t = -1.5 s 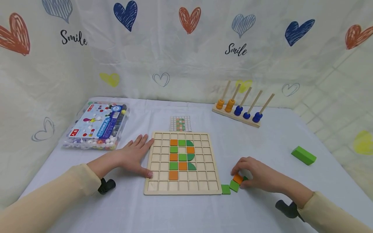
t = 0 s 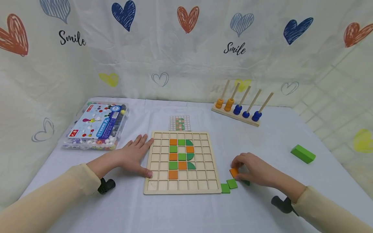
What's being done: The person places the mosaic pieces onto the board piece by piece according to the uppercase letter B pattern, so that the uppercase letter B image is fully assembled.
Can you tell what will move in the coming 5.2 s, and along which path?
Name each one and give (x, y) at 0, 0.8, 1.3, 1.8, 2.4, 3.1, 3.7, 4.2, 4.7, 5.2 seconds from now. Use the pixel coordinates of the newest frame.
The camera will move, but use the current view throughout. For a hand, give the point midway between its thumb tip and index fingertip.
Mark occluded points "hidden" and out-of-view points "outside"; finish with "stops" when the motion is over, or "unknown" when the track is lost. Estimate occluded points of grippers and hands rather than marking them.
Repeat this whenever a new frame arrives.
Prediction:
light green square tile: (232, 184) (232, 184) (232, 184) (231, 175) (200, 173) (175, 185) stops
right hand: (237, 176) (238, 176) (236, 188) (237, 179) (206, 176) (181, 189) (178, 190) (178, 188) (188, 181) (226, 163)

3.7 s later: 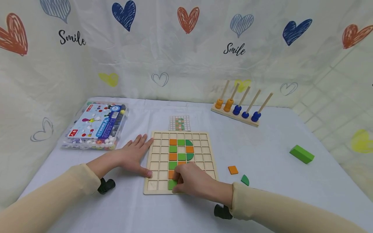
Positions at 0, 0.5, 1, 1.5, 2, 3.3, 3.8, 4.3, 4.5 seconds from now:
orange square tile: (233, 170) (233, 170) (233, 170) (233, 170) (233, 170) (220, 163) (187, 182) (184, 184) (184, 185)
right hand: (178, 190) (178, 188) (188, 181) (225, 163) (236, 171) (224, 165) (193, 184) (189, 188) (189, 188)

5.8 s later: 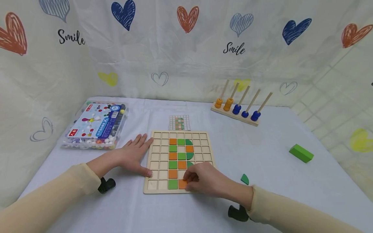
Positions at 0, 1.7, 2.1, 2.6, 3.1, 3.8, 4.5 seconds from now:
light green square tile: (225, 187) (225, 187) (224, 184) (213, 174) (194, 173) (192, 173) (191, 174)
right hand: (191, 186) (230, 190) (230, 188) (220, 178) (201, 176) (197, 177) (197, 174)

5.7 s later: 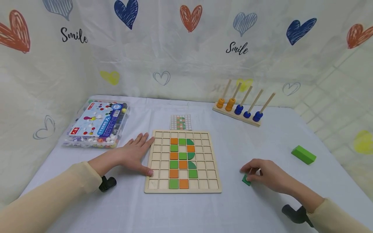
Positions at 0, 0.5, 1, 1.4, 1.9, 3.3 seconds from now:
dark green quarter-circle tile: (247, 179) (246, 179) (241, 177) (217, 177) (198, 180) (193, 183)
right hand: (248, 176) (248, 183) (243, 181) (221, 177) (204, 179) (199, 183)

